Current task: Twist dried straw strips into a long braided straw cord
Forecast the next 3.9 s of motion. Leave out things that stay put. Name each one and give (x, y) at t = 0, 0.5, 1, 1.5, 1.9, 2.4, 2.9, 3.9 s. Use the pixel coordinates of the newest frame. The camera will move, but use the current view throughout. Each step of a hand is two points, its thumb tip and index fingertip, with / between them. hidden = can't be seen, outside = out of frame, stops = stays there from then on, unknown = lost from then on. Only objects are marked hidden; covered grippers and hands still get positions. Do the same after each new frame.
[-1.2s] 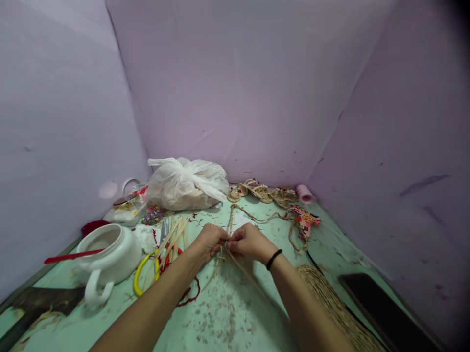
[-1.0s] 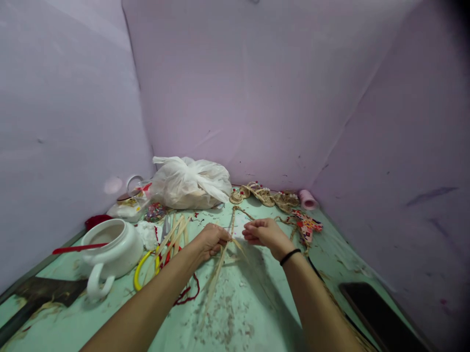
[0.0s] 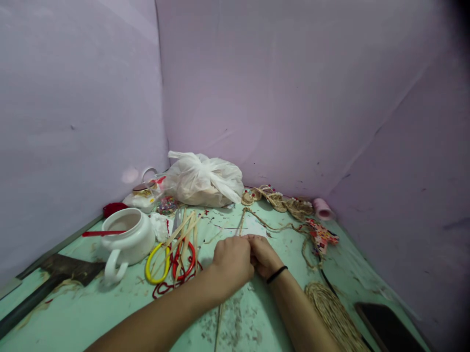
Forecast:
left hand: (252, 265)/(254, 259) (241, 246)/(243, 249) (239, 247)/(236, 248) (239, 244)/(232, 245) (236, 247)/(234, 247) (233, 250)/(235, 251) (243, 267)/(246, 257) (241, 248)/(238, 251)
right hand: (242, 246)/(245, 247) (240, 244)/(242, 247) (245, 248)/(245, 255) (244, 238)/(246, 246) (236, 243)/(237, 247) (242, 251)/(240, 253) (244, 250)/(243, 247) (245, 254)/(244, 257)

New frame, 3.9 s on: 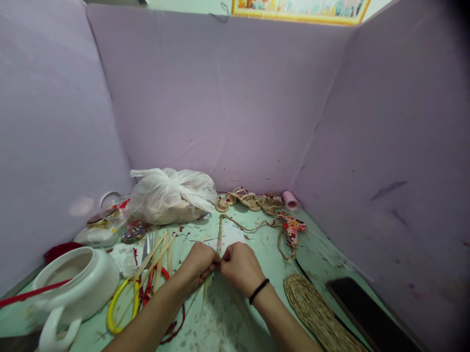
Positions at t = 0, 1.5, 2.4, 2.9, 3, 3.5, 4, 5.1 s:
left hand: (218, 261)/(215, 266) (201, 240)/(202, 240) (216, 261)/(209, 267) (216, 261)/(217, 257) (217, 261)/(215, 259) (211, 259)/(211, 260) (216, 263)/(208, 268) (231, 260)/(218, 265)

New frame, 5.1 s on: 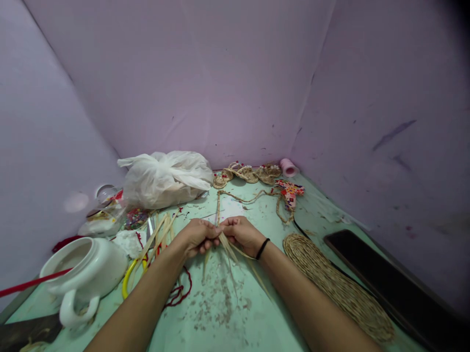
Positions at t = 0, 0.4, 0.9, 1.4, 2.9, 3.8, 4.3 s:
left hand: (228, 231)/(217, 236) (218, 232)/(212, 234) (219, 233)/(212, 235) (216, 233)/(209, 235) (218, 248)/(218, 250) (213, 238)/(211, 244) (214, 237)/(210, 240)
right hand: (219, 233)/(223, 235) (219, 234)/(220, 236) (220, 236)/(222, 234) (224, 239)/(220, 244) (216, 238)/(217, 238) (219, 244)/(218, 251) (217, 231)/(219, 234)

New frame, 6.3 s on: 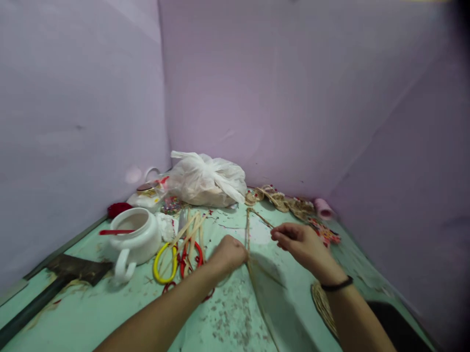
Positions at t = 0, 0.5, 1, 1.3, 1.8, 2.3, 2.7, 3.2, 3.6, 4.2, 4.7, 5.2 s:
dried straw strip: hidden hidden (276, 237) (276, 273) (278, 275) (281, 276) (277, 281) (276, 298) (233, 301) (219, 297) (234, 296) (245, 322)

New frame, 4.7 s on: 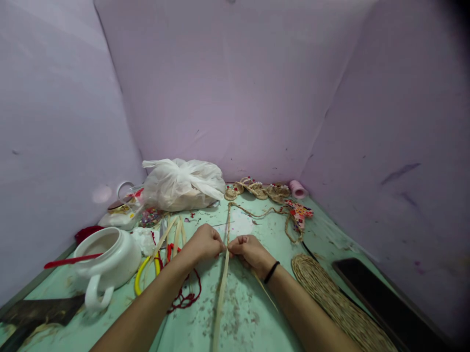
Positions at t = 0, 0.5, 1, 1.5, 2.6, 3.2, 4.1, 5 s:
dried straw strip: (221, 293) (233, 315) (208, 293) (208, 293) (205, 294) (210, 330) hidden hidden
left hand: (221, 251)/(223, 256) (238, 262)/(237, 264) (229, 254)/(233, 256) (229, 254)/(227, 258) (228, 255)/(227, 259) (229, 270)/(230, 270) (231, 256)/(228, 259) (227, 260)/(226, 261)
right hand: (231, 252)/(230, 256) (233, 254)/(234, 254) (231, 252)/(232, 251) (239, 254)/(237, 257) (233, 254)/(235, 258) (234, 258)/(233, 257) (237, 256)/(238, 263) (230, 256)/(233, 263)

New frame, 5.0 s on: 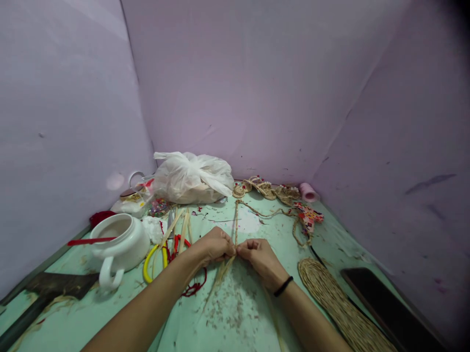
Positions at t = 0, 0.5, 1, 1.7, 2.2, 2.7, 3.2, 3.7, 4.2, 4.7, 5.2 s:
dried straw strip: hidden hidden (175, 245) (202, 274) (203, 281) (203, 289) (232, 291) (252, 297) (262, 302) stops
left hand: (233, 255)/(233, 255) (204, 214)/(204, 218) (183, 220)/(180, 220) (226, 249)/(227, 249) (227, 253)/(226, 257) (231, 251)/(229, 253) (236, 252)/(231, 253) (237, 255)/(233, 255) stops
right hand: (236, 251)/(239, 258) (235, 250)/(238, 257) (236, 252)/(238, 257) (236, 251)/(242, 257) (236, 251)/(240, 256) (236, 251)/(238, 255) (238, 251)/(239, 253) (240, 254)/(242, 257) (240, 255)/(244, 258) (240, 263)/(238, 271) (233, 260)/(236, 257)

